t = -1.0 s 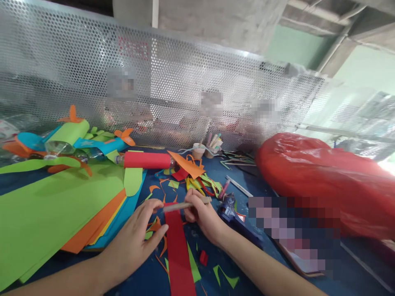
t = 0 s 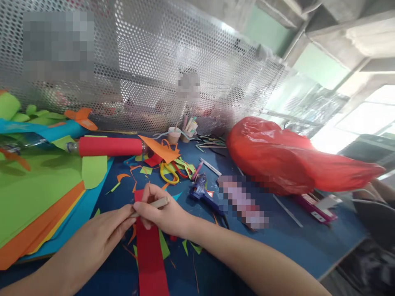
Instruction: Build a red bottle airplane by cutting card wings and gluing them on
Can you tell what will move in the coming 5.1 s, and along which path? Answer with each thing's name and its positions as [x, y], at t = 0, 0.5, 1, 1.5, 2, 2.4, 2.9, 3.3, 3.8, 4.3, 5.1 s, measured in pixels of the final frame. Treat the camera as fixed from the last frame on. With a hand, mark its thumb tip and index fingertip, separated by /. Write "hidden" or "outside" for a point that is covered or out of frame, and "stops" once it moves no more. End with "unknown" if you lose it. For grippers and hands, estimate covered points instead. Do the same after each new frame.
red card strip: [149, 251] [149, 249] [144, 239] [144, 236] [145, 234] [145, 235] [145, 236] [146, 236] [145, 235] [142, 250] [125, 243]
grey marker pen: [154, 206] [163, 185] [157, 192] [156, 193] [155, 194] [157, 192] [163, 189] [165, 189] [168, 181] [166, 187] [176, 182]
left hand: [135, 222]/[142, 213] [143, 279]/[153, 239] [147, 281]/[156, 240] [147, 280]/[157, 238] [146, 282]/[155, 241] [146, 282]/[156, 241] [145, 279]/[156, 239] [145, 282]/[155, 241] [145, 283]/[156, 240] [145, 263]/[148, 219] [137, 219]/[134, 221]
right hand: [132, 204]/[144, 205] [157, 175]/[161, 183] [149, 184]/[158, 189] [147, 186]/[156, 192] [147, 188]/[155, 193] [149, 185]/[156, 191] [159, 184]/[165, 188] [160, 185]/[167, 188] [164, 173]/[171, 180] [149, 192]/[161, 197] [172, 187]/[167, 182]

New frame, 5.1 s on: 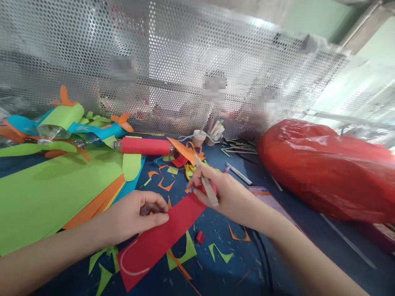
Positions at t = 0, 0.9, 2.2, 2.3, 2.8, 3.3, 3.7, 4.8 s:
red card strip: [167, 233] [170, 223] [171, 215] stops
grey marker pen: [207, 185] [191, 190] [185, 199] [186, 198] [184, 201] [184, 201] [187, 199] [195, 199]
left hand: [170, 214]/[166, 216] [165, 216]/[160, 221] [178, 264]/[175, 231] [178, 265]/[175, 232] [179, 266]/[176, 235] [179, 267]/[176, 234] [178, 268]/[177, 235] [178, 263]/[177, 226]
right hand: [202, 190]/[198, 184] [176, 199]/[185, 190] [170, 193]/[182, 196] [170, 193]/[182, 196] [169, 195]/[181, 199] [168, 195]/[180, 199] [175, 192]/[185, 198] [185, 193]/[194, 197]

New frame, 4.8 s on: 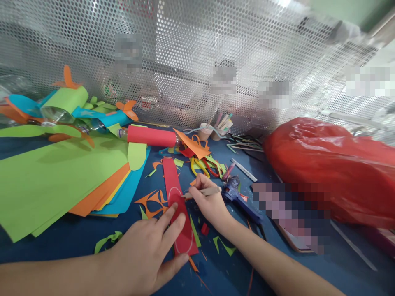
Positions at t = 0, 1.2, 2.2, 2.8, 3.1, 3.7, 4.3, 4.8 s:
red card strip: [179, 206] [179, 212] [179, 212] [179, 212] [182, 212] [176, 210] [166, 210] [162, 212]
grey marker pen: [202, 192] [198, 198] [191, 194] [198, 180] [192, 181] stops
scissors with yellow and red handles: [199, 165] [199, 165] [199, 165] [199, 165] [200, 166] [211, 165] [242, 155] [223, 164]
left hand: [184, 253]/[183, 217] [172, 203]/[180, 195] [174, 199]/[170, 201] [171, 201]/[177, 190] [172, 216]/[185, 216] [177, 187]/[166, 177] [171, 186]/[174, 177] [174, 200]/[174, 168]
right hand: [192, 186]/[201, 191] [192, 182]/[203, 193] [196, 176]/[194, 190] [196, 183]/[191, 182] [206, 173]/[204, 174] [216, 172]/[215, 176] [218, 163]/[221, 162] [226, 153]/[213, 171]

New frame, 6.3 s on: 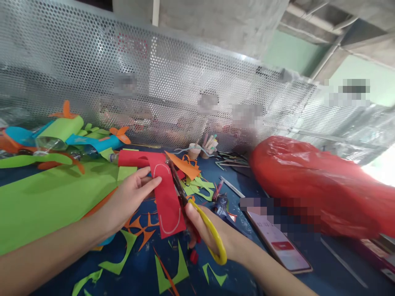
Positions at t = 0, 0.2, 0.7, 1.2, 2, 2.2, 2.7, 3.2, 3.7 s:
red card strip: [165, 195] [164, 194] [165, 190] [164, 189] [166, 189] [165, 189] [163, 188] [161, 187] [157, 186]
left hand: [165, 177]/[163, 168] [165, 177]/[157, 163] [167, 181]/[160, 164] [166, 180]/[158, 163] [166, 180]/[158, 164] [165, 180]/[157, 163] [164, 178]/[157, 163] [162, 176]/[158, 162] [162, 174]/[159, 160]
right hand: [184, 203]/[188, 230] [184, 202]/[189, 231] [182, 205]/[188, 230] [182, 205]/[190, 230] [180, 204]/[190, 227] [181, 203]/[189, 224] [181, 204]/[191, 223] stops

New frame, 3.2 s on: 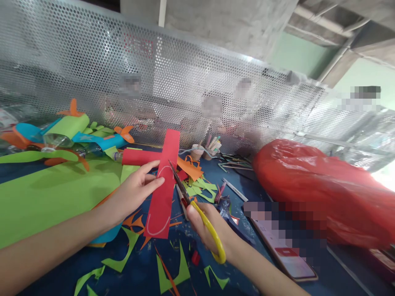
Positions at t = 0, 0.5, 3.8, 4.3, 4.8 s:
red card strip: [164, 187] [161, 186] [161, 180] [161, 179] [161, 176]
scissors with yellow and red handles: [191, 203] [191, 202] [188, 211] stops
left hand: [166, 176]/[162, 161] [166, 174]/[163, 160] [156, 185]/[157, 201] [157, 181]/[158, 198] [154, 175]/[156, 190]
right hand: [184, 204]/[194, 224] [184, 204]/[194, 223] [187, 213]/[186, 234] [187, 211]/[189, 234] [186, 209]/[192, 229]

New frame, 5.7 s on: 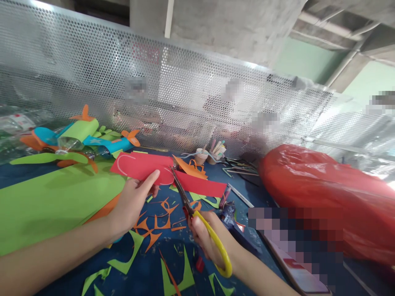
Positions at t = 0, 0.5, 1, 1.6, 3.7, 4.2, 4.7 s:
red card strip: [161, 172] [159, 169] [158, 168] [158, 168] [154, 167] [155, 166] [159, 169]
left hand: [158, 173]/[156, 189] [158, 169]/[155, 184] [160, 170]/[157, 182] [165, 175]/[163, 187] [164, 176]/[160, 187] [166, 177]/[162, 188] [170, 182]/[169, 190]
right hand: [190, 216]/[199, 235] [188, 218]/[198, 238] [188, 218]/[198, 237] [191, 225]/[184, 245] [190, 219]/[189, 235] [191, 227]/[187, 246] [193, 225]/[187, 245]

